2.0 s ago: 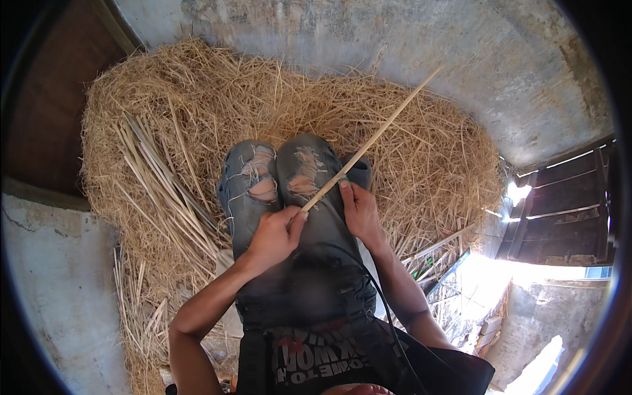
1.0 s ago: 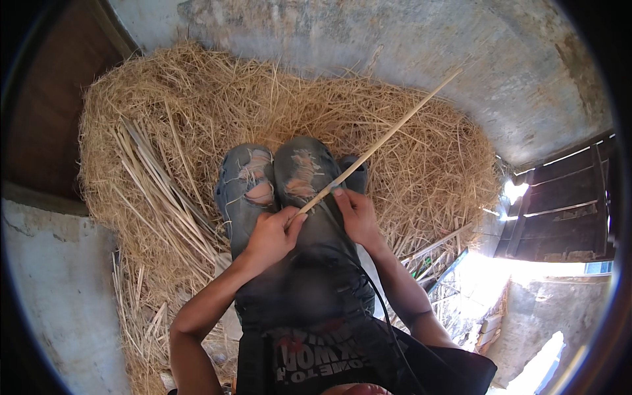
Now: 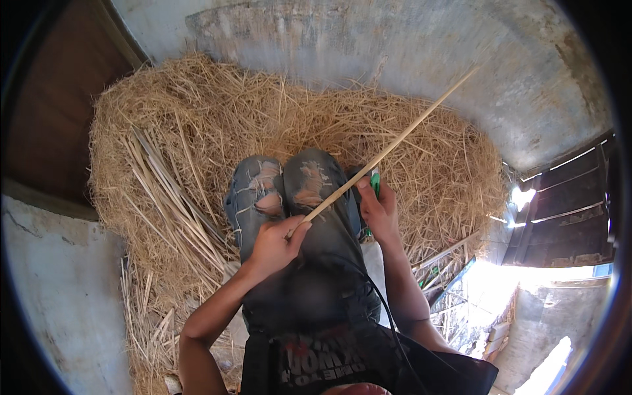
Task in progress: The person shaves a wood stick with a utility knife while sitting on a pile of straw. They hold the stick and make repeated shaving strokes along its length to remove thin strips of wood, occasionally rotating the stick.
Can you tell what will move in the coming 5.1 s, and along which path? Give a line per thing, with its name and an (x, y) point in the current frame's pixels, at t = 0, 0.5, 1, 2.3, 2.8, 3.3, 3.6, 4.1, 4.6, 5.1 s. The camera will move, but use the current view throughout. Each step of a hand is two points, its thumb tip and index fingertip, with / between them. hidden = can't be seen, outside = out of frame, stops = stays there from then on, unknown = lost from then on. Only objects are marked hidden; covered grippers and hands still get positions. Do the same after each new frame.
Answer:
long thin wooden stick: (381, 156) (203, 45) (259, 203) (237, 125) (249, 132) (249, 148) (250, 144) (254, 156) (247, 152) (256, 153)
green utility knife: (375, 186) (336, 151) (336, 176) (276, 99) (270, 120) (285, 100) (267, 130) (356, 38) (270, 127) (356, 58)
left hand: (308, 224)/(307, 221) (253, 193)/(245, 161) (250, 217)/(254, 199) (242, 130)/(237, 111) (253, 141)/(249, 122) (251, 160)/(249, 137) (254, 152)/(254, 129) (255, 171)/(261, 147) (252, 157)/(251, 132) (256, 170)/(256, 147)
right hand: (361, 182)/(357, 193) (310, 162)/(311, 147) (333, 172)/(326, 155) (264, 104)/(283, 106) (261, 128)/(279, 130) (273, 102)/(295, 118) (255, 136)/(280, 144) (345, 38)/(353, 52) (258, 134)/(276, 136) (350, 57)/(359, 78)

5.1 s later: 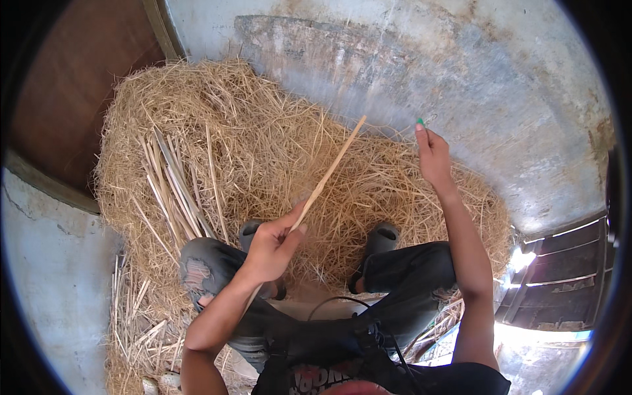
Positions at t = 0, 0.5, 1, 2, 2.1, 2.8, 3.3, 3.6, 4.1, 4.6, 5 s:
long thin wooden stick: (304, 212) (304, 218) (312, 216) (302, 216) (303, 216) (301, 218) (306, 225) (311, 222) (312, 224) (308, 220) (306, 213)
green utility knife: (422, 125) (376, 134) (366, 166) (403, 141) (381, 157) (335, 190) (417, 135) (340, 199) (412, 134) (359, 162) (345, 176)
left hand: (303, 232)/(305, 204) (308, 234)/(311, 207) (309, 234)/(316, 205) (302, 231)/(309, 204) (304, 229)/(310, 204) (304, 228)/(304, 206) (306, 237)/(308, 218) (309, 234)/(311, 215) (306, 243)/(308, 218) (308, 232)/(307, 210) (306, 226)/(311, 205)
right hand: (418, 125)/(417, 145) (370, 138)/(374, 144) (356, 172)/(356, 170) (398, 143)/(402, 163) (373, 160)/(377, 173) (327, 197)/(341, 203) (416, 137)/(414, 148) (331, 203)/(345, 214) (407, 133)/(410, 150) (362, 165)/(357, 171) (348, 180)/(348, 188)

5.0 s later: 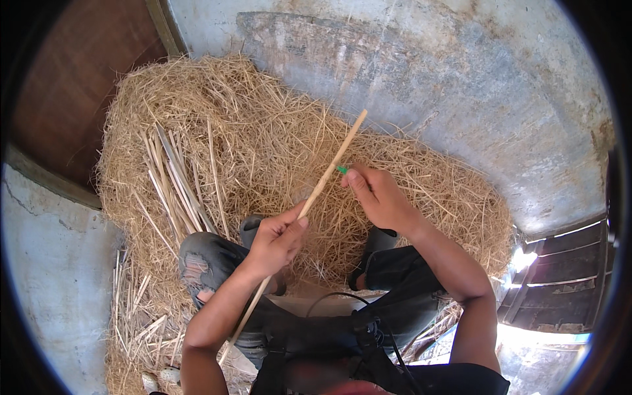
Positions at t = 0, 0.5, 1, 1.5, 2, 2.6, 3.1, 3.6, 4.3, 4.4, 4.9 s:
long thin wooden stick: (306, 207) (302, 210) (308, 213) (305, 214) (318, 221) (312, 213) (319, 228) (310, 208) (304, 209) (307, 211) (301, 215)
green utility knife: (345, 171) (333, 190) (418, 130) (338, 192) (422, 128) (349, 186) (405, 126) (347, 183) (386, 148) (360, 168) (327, 187)
left hand: (305, 221)/(311, 200) (300, 220)/(309, 202) (304, 225)/(318, 211) (305, 221)/(318, 213) (310, 231)/(327, 223) (305, 222)/(323, 217) (309, 237)/(323, 237) (308, 221)/(321, 219) (304, 220)/(317, 227) (306, 222)/(317, 228) (305, 222)/(313, 230)
right hand: (348, 175)/(348, 184) (326, 196)/(335, 198) (415, 131)/(410, 144) (330, 199)/(342, 202) (418, 126)/(416, 141) (340, 192)/(352, 199) (398, 124)/(400, 146) (339, 189)/(348, 195) (378, 150)/(384, 166) (354, 173)/(362, 184) (323, 193)/(335, 198)

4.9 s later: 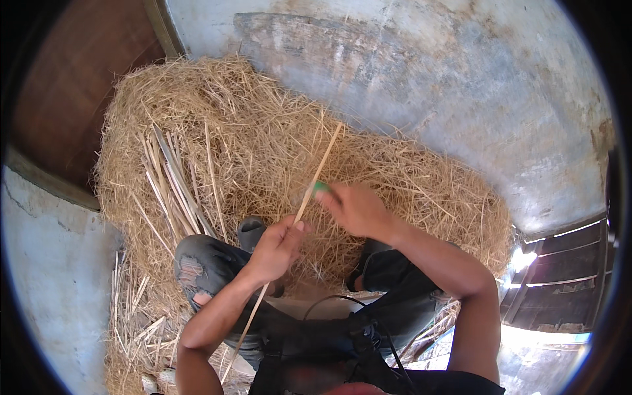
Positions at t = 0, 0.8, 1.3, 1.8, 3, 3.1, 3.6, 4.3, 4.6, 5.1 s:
long thin wooden stick: (298, 216) (302, 208) (306, 213) (304, 212) (300, 198) (299, 200) (305, 200) (291, 194) (319, 195) (326, 190)
green utility knife: (325, 189) (325, 192) (388, 136) (356, 148) (328, 179) (325, 189) (344, 168) (349, 162) (352, 159) (368, 162)
left hand: (302, 224)/(310, 232) (300, 216)/(310, 232) (301, 224)/(311, 239) (303, 225)/(311, 233) (300, 213)/(312, 214) (296, 211)/(310, 211) (309, 212)/(312, 198) (289, 200)/(302, 197) (315, 208)/(325, 198) (323, 209)/(323, 183)
right hand: (321, 194)/(333, 199) (321, 192)/(327, 197) (378, 136)/(382, 144) (358, 148)/(353, 154) (321, 183)/(328, 190) (323, 199)/(328, 205) (319, 180)/(326, 177) (324, 171)/(329, 169) (329, 170)/(330, 175) (361, 164)/(369, 178)

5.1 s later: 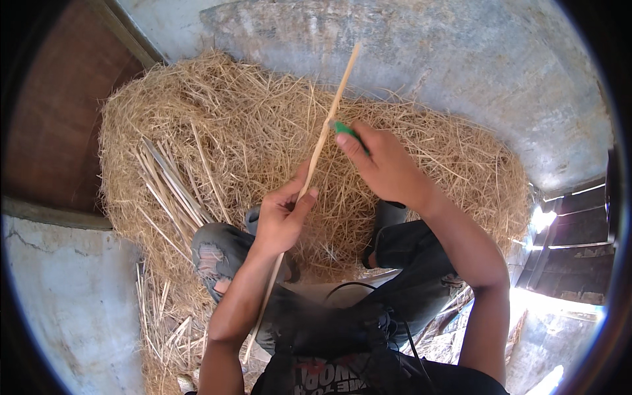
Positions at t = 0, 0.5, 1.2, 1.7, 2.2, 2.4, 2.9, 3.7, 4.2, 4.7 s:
long thin wooden stick: (311, 172) (309, 180) (306, 190) (310, 194) (309, 192) (308, 189) (302, 197) (315, 200) (310, 202) (303, 207)
green utility knife: (349, 135) (343, 143) (332, 163) (337, 159) (342, 155) (332, 169) (414, 111) (395, 105) (342, 164) (460, 102)
left hand: (311, 193)/(308, 164) (309, 194)/(306, 164) (307, 197)/(314, 187) (310, 200)/(316, 193) (309, 207)/(315, 191) (312, 205)/(314, 183) (301, 214)/(304, 199) (313, 217)/(311, 199) (310, 214)/(306, 198) (299, 223)/(308, 213)
right hand: (339, 139)/(354, 152) (334, 150)/(347, 148) (319, 172)/(340, 178) (356, 133)/(369, 131) (332, 161)/(345, 168) (322, 177)/(337, 181) (406, 112)/(419, 136) (383, 103)/(402, 130) (333, 171)/(358, 177) (457, 104)/(454, 129)

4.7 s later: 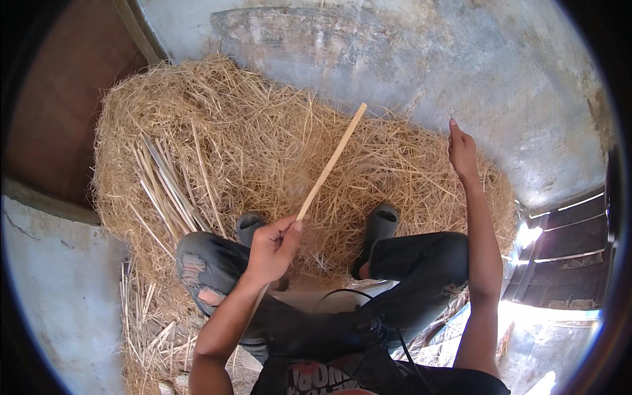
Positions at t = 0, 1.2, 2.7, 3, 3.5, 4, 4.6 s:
long thin wooden stick: (303, 212) (320, 207) (319, 217) (317, 216) (306, 214) (315, 214) (312, 214)
green utility knife: (453, 121) (396, 148) (402, 126) (437, 127) (347, 175) (391, 161) (428, 127)
left hand: (299, 227)/(307, 218) (314, 228)/(324, 217) (311, 241)/(317, 226) (307, 238)/(321, 231) (300, 232)/(310, 225) (300, 238)/(318, 234) (301, 239)/(315, 235)
right hand: (451, 123)/(446, 147) (385, 150)/(388, 161) (393, 128)/(405, 152) (433, 127)/(427, 143) (344, 175)/(364, 187) (387, 168)/(387, 172) (426, 128)/(428, 152)

